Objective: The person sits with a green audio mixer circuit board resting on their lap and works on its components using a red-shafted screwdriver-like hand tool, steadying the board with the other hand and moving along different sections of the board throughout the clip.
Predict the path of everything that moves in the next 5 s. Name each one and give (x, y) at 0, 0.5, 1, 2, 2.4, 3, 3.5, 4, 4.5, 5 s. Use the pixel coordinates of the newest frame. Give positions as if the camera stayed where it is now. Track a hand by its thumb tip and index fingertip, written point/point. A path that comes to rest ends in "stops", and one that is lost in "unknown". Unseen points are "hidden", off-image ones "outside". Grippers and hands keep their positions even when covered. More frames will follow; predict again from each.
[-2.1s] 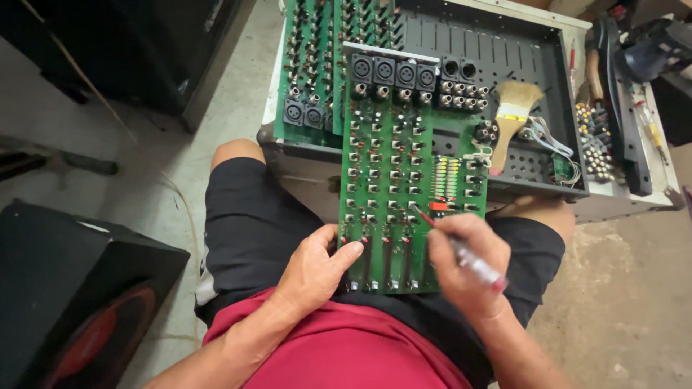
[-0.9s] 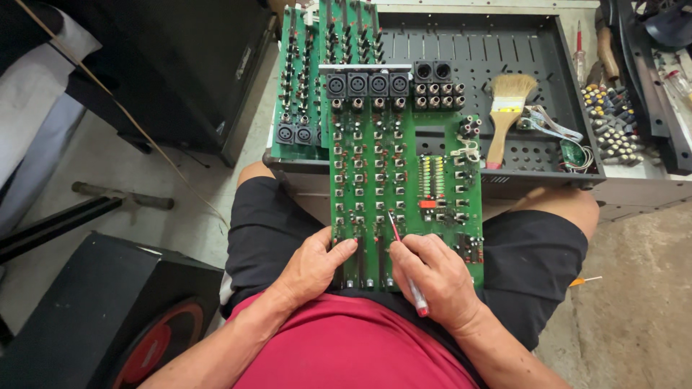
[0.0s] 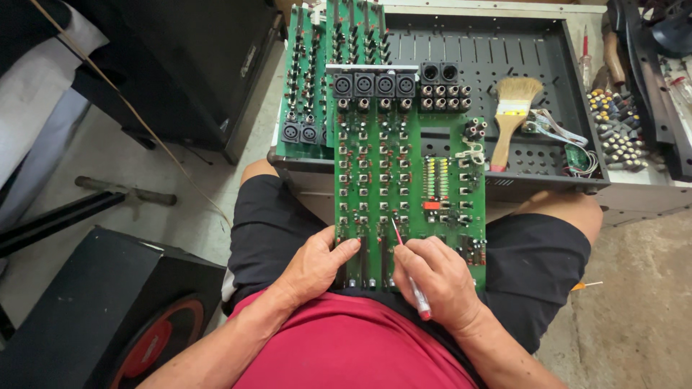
red screwdriver with clear handle: (409, 272) (417, 279) (416, 278) (435, 260) (434, 252) (431, 260) (452, 244) (442, 256) (454, 225) (458, 267)
left hand: (356, 241)/(364, 237) (342, 230)/(326, 213) (391, 238)/(395, 215) (388, 236)/(387, 213) (388, 235)/(388, 213) (388, 237)/(388, 214) (395, 240)/(393, 215) (403, 242)/(402, 216) (406, 245)/(403, 217) (400, 242)/(402, 216)
right hand: (399, 263)/(397, 249) (405, 263)/(406, 254) (403, 265)/(407, 255) (416, 248)/(428, 243) (416, 241)/(428, 238) (415, 246)/(422, 244) (432, 231)/(442, 233) (419, 241)/(433, 240) (427, 215)/(440, 223) (438, 254)/(451, 248)

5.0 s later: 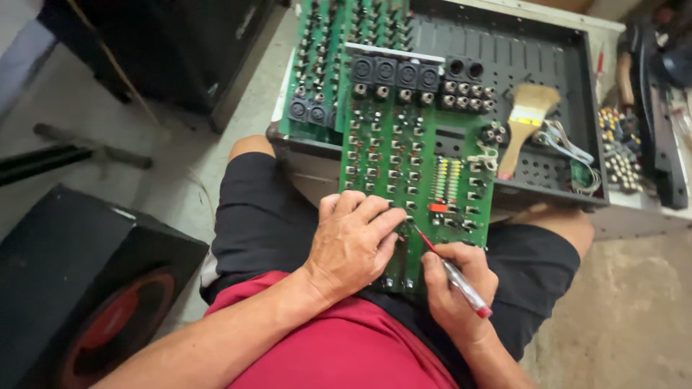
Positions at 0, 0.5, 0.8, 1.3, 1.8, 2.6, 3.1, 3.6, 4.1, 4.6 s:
red screwdriver with clear handle: (448, 269) (431, 269) (431, 267) (431, 268) (431, 268) (439, 272) (455, 260) (451, 259) (464, 252) (472, 233)
left hand: (395, 238)/(402, 212) (389, 237)/(400, 217) (389, 238)/(401, 220) (386, 237)/(394, 209) (387, 238)/(398, 219) (376, 240)/(378, 211) (345, 237)/(330, 212) (346, 236)/(334, 214) (348, 237)/(338, 217) (351, 237)/(341, 222)
right hand: (429, 254)/(443, 249) (414, 256)/(427, 253) (414, 255)/(427, 252) (413, 255)/(427, 253) (412, 255)/(426, 254) (424, 257)/(436, 254) (438, 248)/(444, 249) (432, 244)/(437, 245) (449, 236)/(453, 242) (456, 216)/(457, 225)

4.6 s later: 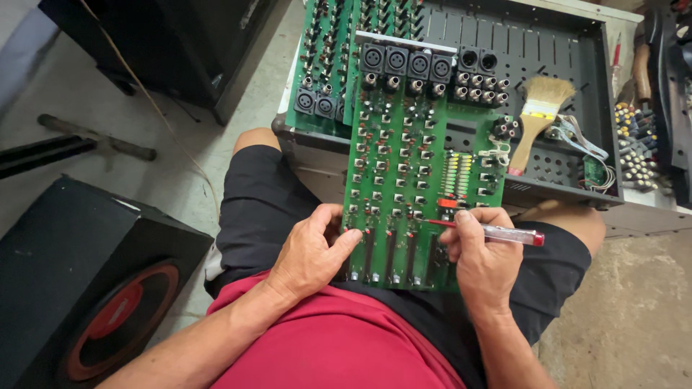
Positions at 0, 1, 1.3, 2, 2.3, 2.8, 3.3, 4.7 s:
red screwdriver with clear handle: (480, 230) (474, 237) (476, 247) (459, 251) (487, 251) (460, 253) (463, 251) (455, 255)
right hand: (464, 213)/(465, 221) (455, 220)/(457, 226) (455, 234)/(461, 232) (435, 240)/(446, 238) (462, 237)/(471, 236) (437, 240)/(447, 239) (443, 238)/(453, 241) (431, 240)/(442, 241)

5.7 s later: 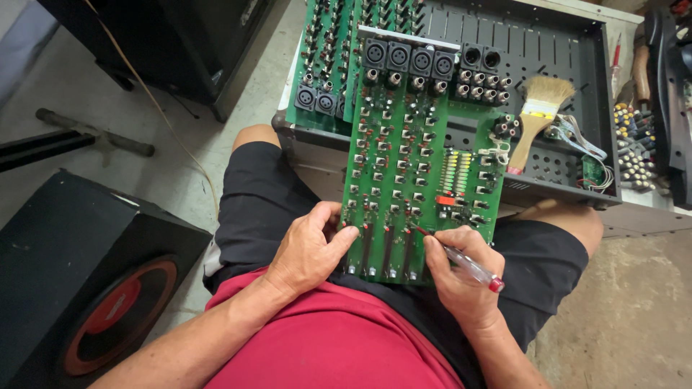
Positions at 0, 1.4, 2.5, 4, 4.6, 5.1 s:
red screwdriver with clear handle: (451, 254) (456, 255) (447, 242) (450, 240) (464, 223) (476, 227)
green audio mixer circuit board: (426, 166) (430, 168) (432, 167) (431, 168) (438, 167) (446, 168)
left hand: (354, 229)/(346, 214) (358, 230)/(348, 216) (360, 231)/(350, 216) (360, 231)/(350, 217) (369, 232)/(358, 217) (379, 236)/(373, 222)
right hand: (429, 237)/(439, 240) (433, 241)/(446, 238) (425, 230)/(432, 228) (427, 228)/(432, 229) (440, 221)/(446, 213) (448, 230)/(456, 218)

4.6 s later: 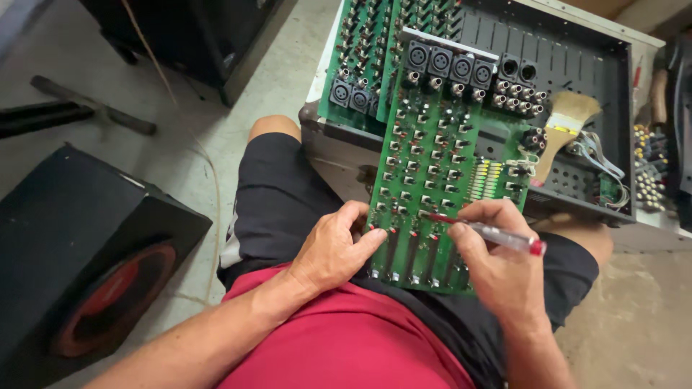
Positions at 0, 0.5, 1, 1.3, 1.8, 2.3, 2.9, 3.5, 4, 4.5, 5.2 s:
red screwdriver with clear handle: (479, 230) (491, 235) (481, 239) (477, 242) (489, 256) (470, 260) (470, 261) (467, 263) (440, 282) (446, 274) (450, 268)
left hand: (381, 233)/(370, 216) (392, 237)/(385, 222) (393, 238)/(382, 224) (392, 238)/(383, 225) (388, 237)/(381, 223) (384, 237)/(377, 225) (385, 238)/(378, 223) (382, 238)/(375, 225) (393, 240)/(387, 219) (399, 235)/(396, 214) (397, 237)/(393, 214)
right hand: (455, 227)/(461, 219) (463, 236)/(471, 225) (458, 241)/(464, 228) (456, 242)/(463, 231) (463, 247)/(471, 240) (449, 253)/(457, 245) (449, 251)/(458, 244) (449, 254)/(456, 247) (427, 270)/(434, 261) (426, 257)/(440, 253) (432, 255)/(439, 251)

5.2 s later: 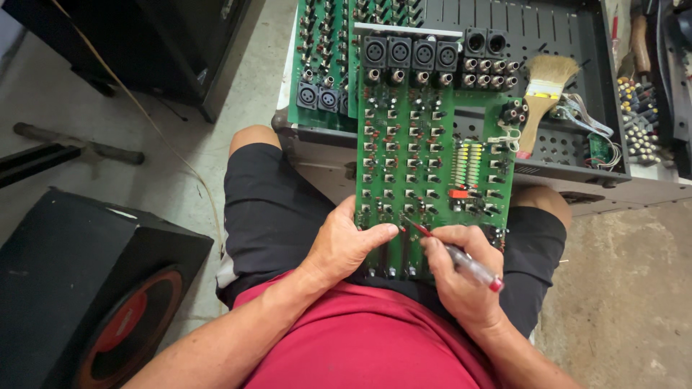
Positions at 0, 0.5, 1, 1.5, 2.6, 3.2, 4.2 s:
red screwdriver with clear handle: (450, 252) (444, 257) (455, 251) (447, 256) (461, 250) (468, 235) (467, 246)
left hand: (393, 229)/(386, 206) (395, 229)/(388, 205) (395, 230)/(386, 205) (395, 230)/(386, 203) (391, 236)/(393, 216) stops
right hand: (430, 241)/(436, 236) (427, 247)/(431, 241) (432, 243)/(439, 235) (428, 245)/(433, 238) (438, 238)/(447, 233) (441, 224)/(449, 226) (443, 236)/(452, 233)

